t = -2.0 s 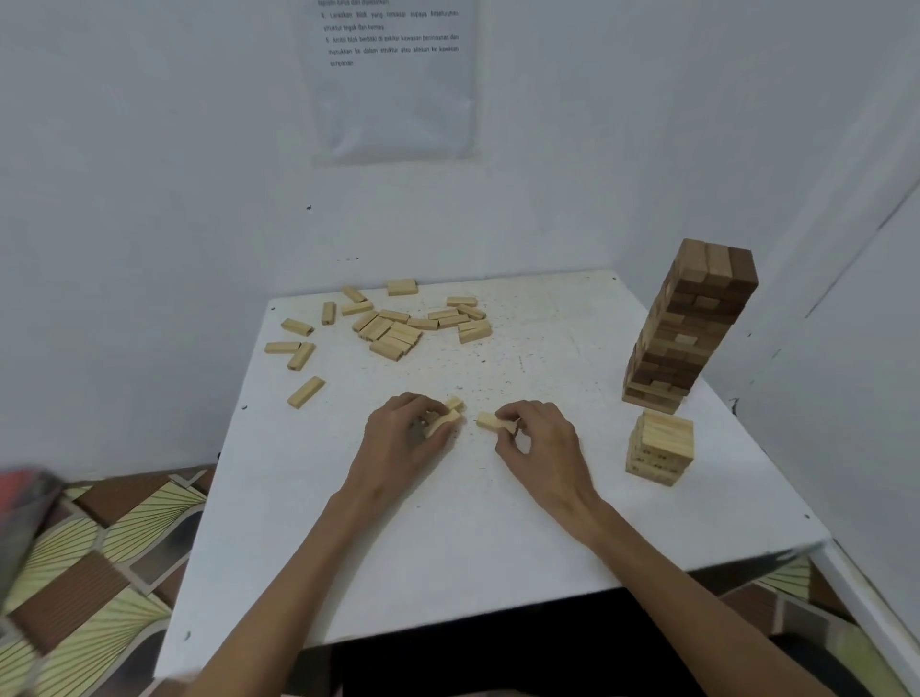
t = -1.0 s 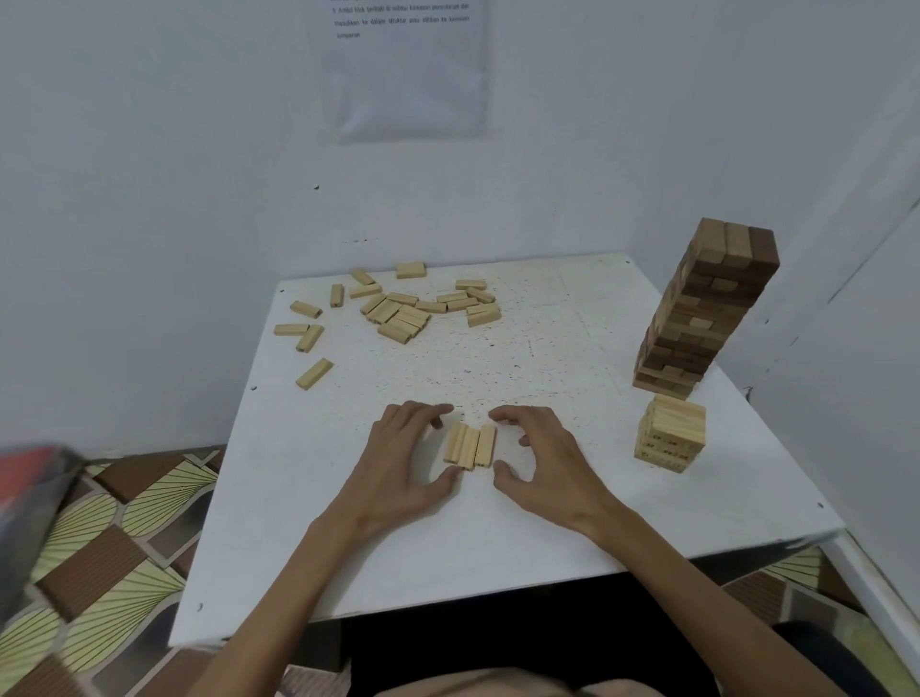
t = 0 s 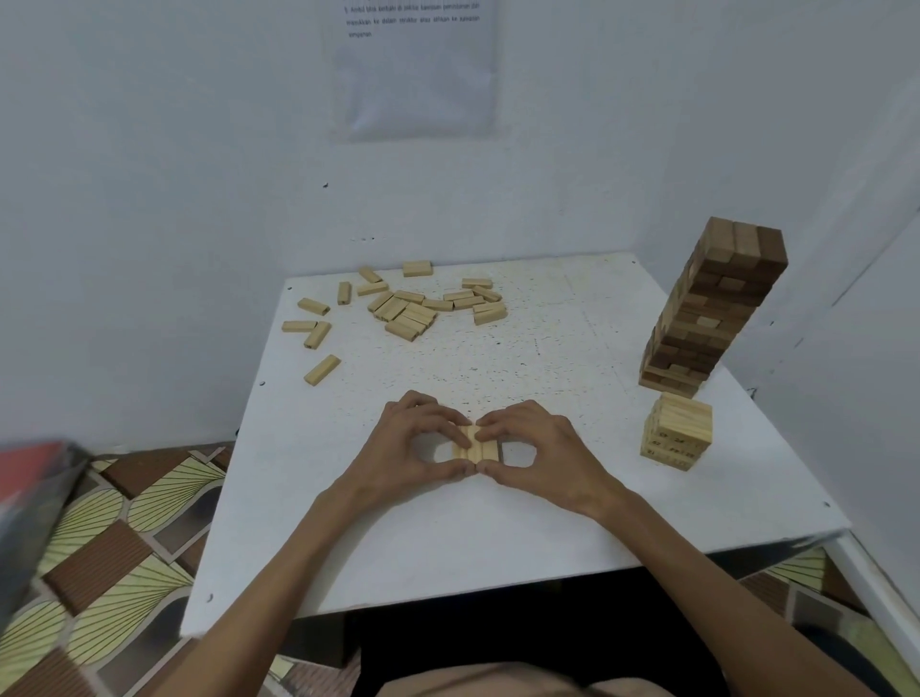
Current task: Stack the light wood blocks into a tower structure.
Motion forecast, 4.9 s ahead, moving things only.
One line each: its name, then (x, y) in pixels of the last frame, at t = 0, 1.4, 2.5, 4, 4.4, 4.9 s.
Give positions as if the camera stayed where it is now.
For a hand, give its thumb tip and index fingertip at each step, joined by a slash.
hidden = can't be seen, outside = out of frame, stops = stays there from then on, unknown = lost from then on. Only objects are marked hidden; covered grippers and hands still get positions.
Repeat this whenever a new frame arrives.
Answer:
pair of light wood blocks: (469, 446) (658, 404) (680, 406) stops
light wood block: (490, 447) (685, 411) (707, 414) stops
left hand: (476, 467)/(470, 446) (658, 423)/(664, 376) (678, 430)/(688, 377) (610, 408)/(612, 372) (526, 384)/(527, 359) (429, 368)/(426, 350)
right hand: (481, 467)/(480, 436) (670, 433)/(677, 382) (692, 435)/(702, 385) (653, 409)/(655, 364) (575, 387)/(570, 345) (489, 370)/(487, 342)

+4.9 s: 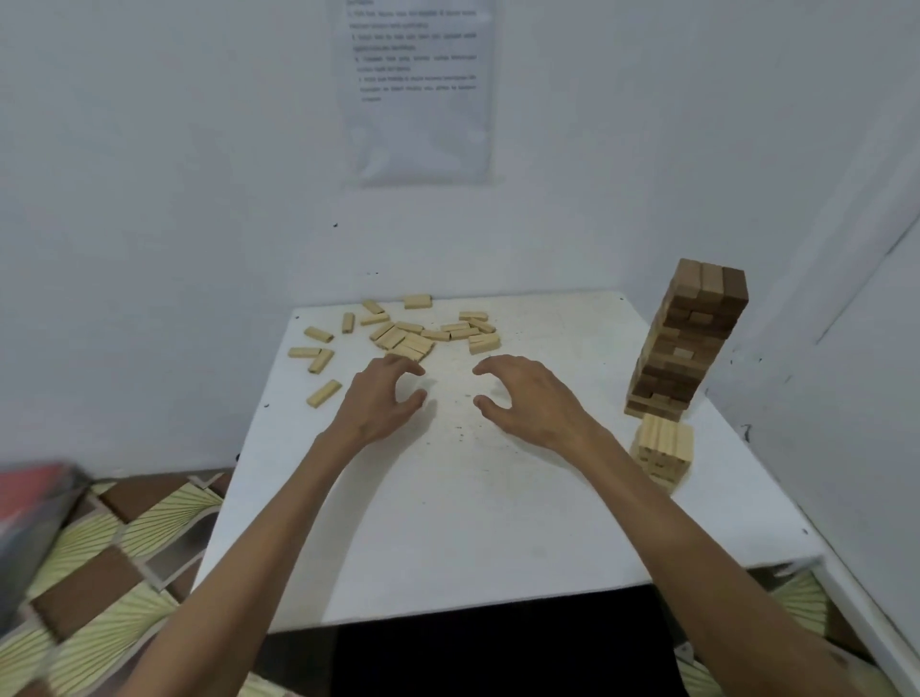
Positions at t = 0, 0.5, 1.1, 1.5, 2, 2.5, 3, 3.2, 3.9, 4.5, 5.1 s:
light wood block: (407, 354) (399, 356) (401, 361) (415, 385) (436, 455) (456, 463) stops
pair of light wood blocks: (484, 342) (477, 342) (479, 347) (473, 383) (469, 445) stops
left hand: (424, 393)/(421, 376) (409, 368)/(395, 360) (407, 376)/(398, 369) (420, 401)/(412, 391) (441, 477)/(431, 457) (438, 460)/(440, 426) (452, 469)/(461, 430) (451, 468)/(460, 437) (455, 466)/(459, 434) stops
right hand: (479, 395)/(478, 369) (486, 359)/(484, 338) (483, 355)/(482, 339) (467, 395)/(475, 381) (461, 460)/(471, 445) (455, 480)/(467, 444) (462, 474)/(473, 433) (463, 469)/(468, 429) stops

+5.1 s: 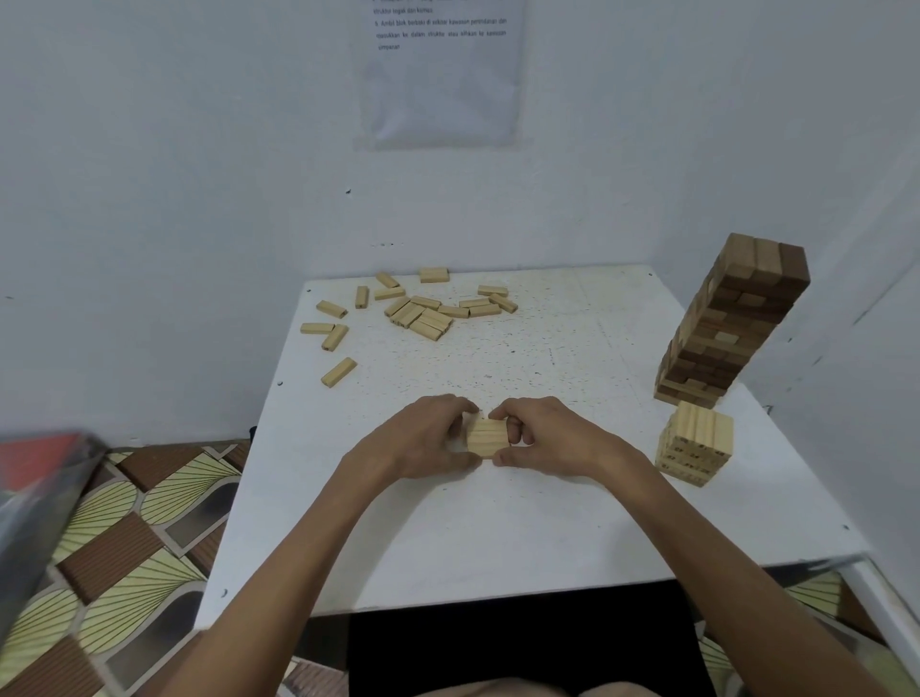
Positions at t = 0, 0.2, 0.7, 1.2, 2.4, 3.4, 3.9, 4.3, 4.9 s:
light wood block: (487, 448) (487, 449) (490, 450) (497, 446) (681, 417) (713, 433) stops
pair of light wood blocks: (487, 430) (487, 430) (491, 431) (496, 430) (682, 400) (715, 415) stops
left hand: (478, 456)/(478, 414) (479, 459)/(474, 420) (477, 460)/(470, 441) (486, 459)/(479, 430) (655, 422)/(659, 398) (688, 437)/(686, 410) (694, 437)/(689, 412) (694, 435)/(692, 404) (666, 403)/(694, 396)
right hand: (493, 456)/(489, 417) (494, 456)/(490, 418) (499, 458)/(490, 413) (509, 458)/(504, 431) (689, 433)/(688, 404) (716, 449)/(720, 420) (721, 450)/(724, 419) (716, 450)/(725, 417) (778, 450)/(740, 422)

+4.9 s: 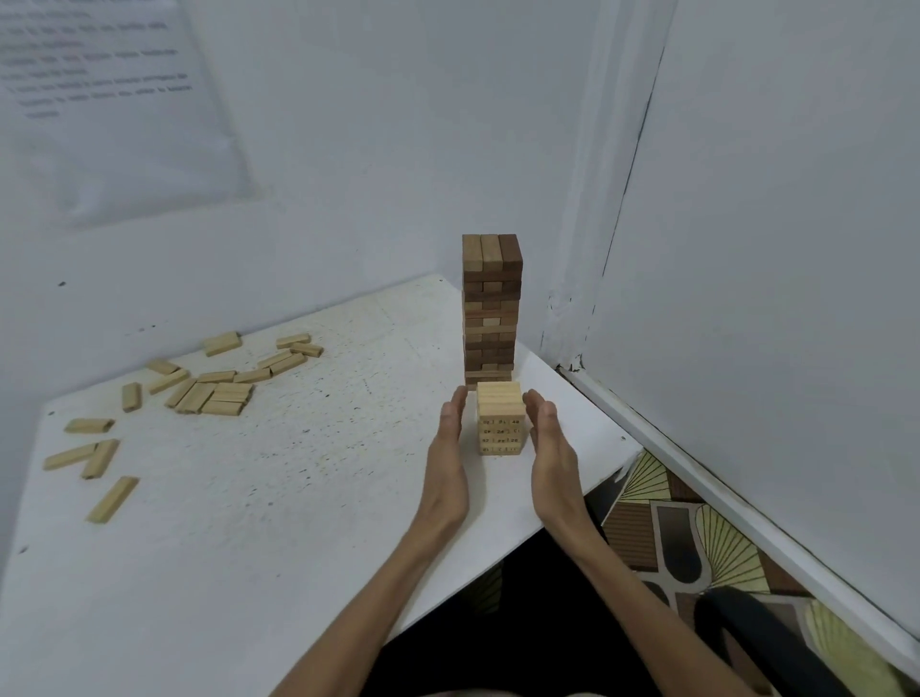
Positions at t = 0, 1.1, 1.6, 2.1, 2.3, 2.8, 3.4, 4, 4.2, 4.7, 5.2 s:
left hand: (453, 398)/(478, 382) (475, 423)/(484, 386) (472, 420)/(487, 388) (501, 417)/(494, 391) (477, 422)/(479, 394) (468, 397)/(462, 365) (405, 408)/(399, 373) (255, 470)/(243, 439) (242, 452)/(225, 433) (247, 414)/(210, 395) (234, 411)/(213, 404)
right hand: (547, 403)/(525, 388) (528, 410)/(514, 385) (526, 410)/(507, 391) (513, 438)/(499, 418) (532, 408)/(512, 389) (513, 401)/(532, 372) (429, 410)/(448, 356) (302, 451)/(303, 405) (301, 442)/(295, 405) (293, 392)/(291, 367) (303, 380)/(300, 372)

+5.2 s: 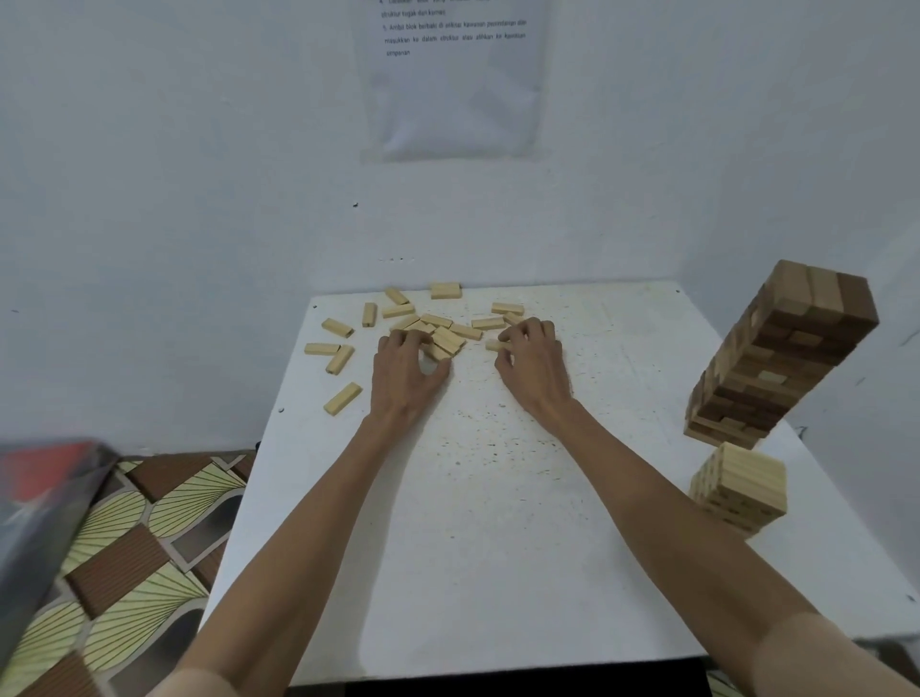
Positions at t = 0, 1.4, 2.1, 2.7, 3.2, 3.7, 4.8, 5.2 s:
pair of light wood blocks: (440, 346) (469, 413) (474, 463) (473, 464) (472, 461) (469, 465) (476, 466) (526, 440)
light wood block: (497, 345) (512, 409) (509, 459) (497, 463) (495, 460) (493, 465) (500, 467) (552, 442)
left hand: (446, 361)/(430, 346) (476, 429)/(465, 412) (476, 487)/(460, 466) (490, 492)/(473, 443) (476, 487)/(467, 431) (477, 485)/(473, 448) (483, 487)/(483, 450) (532, 459)/(533, 429)
right hand: (509, 352)/(507, 343) (519, 420)/(514, 411) (529, 472)/(509, 456) (498, 483)/(496, 435) (486, 491)/(482, 431) (484, 491)/(483, 452) (499, 482)/(494, 450) (543, 455)/(543, 423)

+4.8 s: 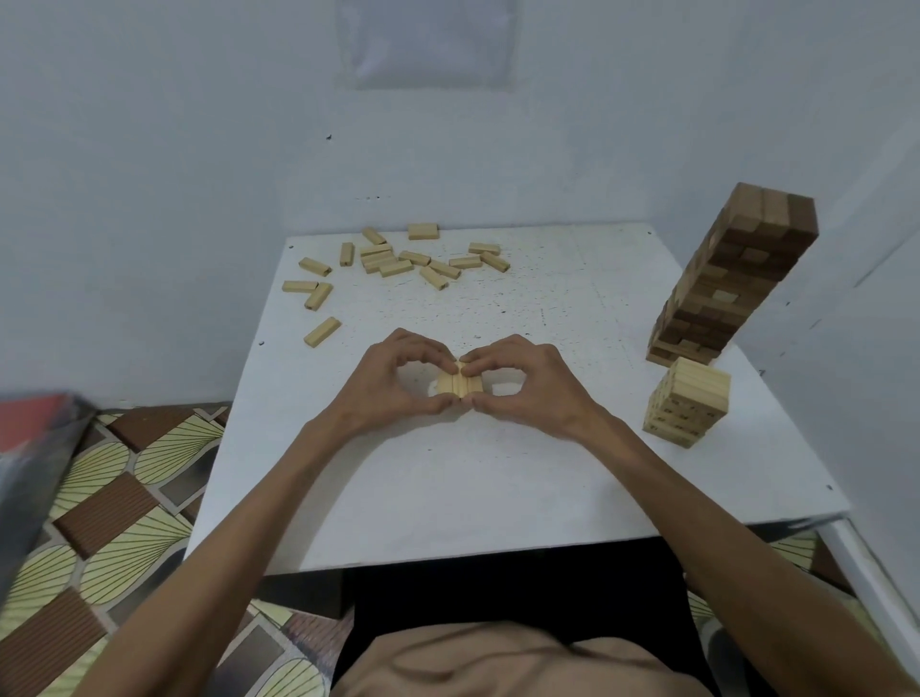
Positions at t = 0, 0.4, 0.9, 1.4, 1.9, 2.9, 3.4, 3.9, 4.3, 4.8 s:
pair of light wood blocks: (451, 385) (496, 357) (586, 346) (671, 363) (684, 373) stops
light wood block: (474, 385) (522, 358) (620, 354) (712, 372) (724, 382) (725, 384) (725, 384) (725, 384) (725, 384) hidden
left hand: (458, 402)/(458, 369) (503, 371)/(504, 346) (595, 368)/(601, 332) (676, 386)/(688, 332) (694, 395)/(703, 340) (694, 395)/(703, 344) (682, 394)/(687, 339) (672, 406)/(682, 343) (678, 413)/(682, 339) (596, 363)/(602, 334)
right hand: (473, 399)/(468, 370) (514, 370)/(514, 341) (609, 369)/(609, 338) (696, 395)/(710, 336) (705, 403)/(722, 351) (701, 400)/(721, 351) (705, 413)/(732, 347) (703, 417)/(735, 351) (705, 413)/(733, 350) (635, 374)/(639, 330)

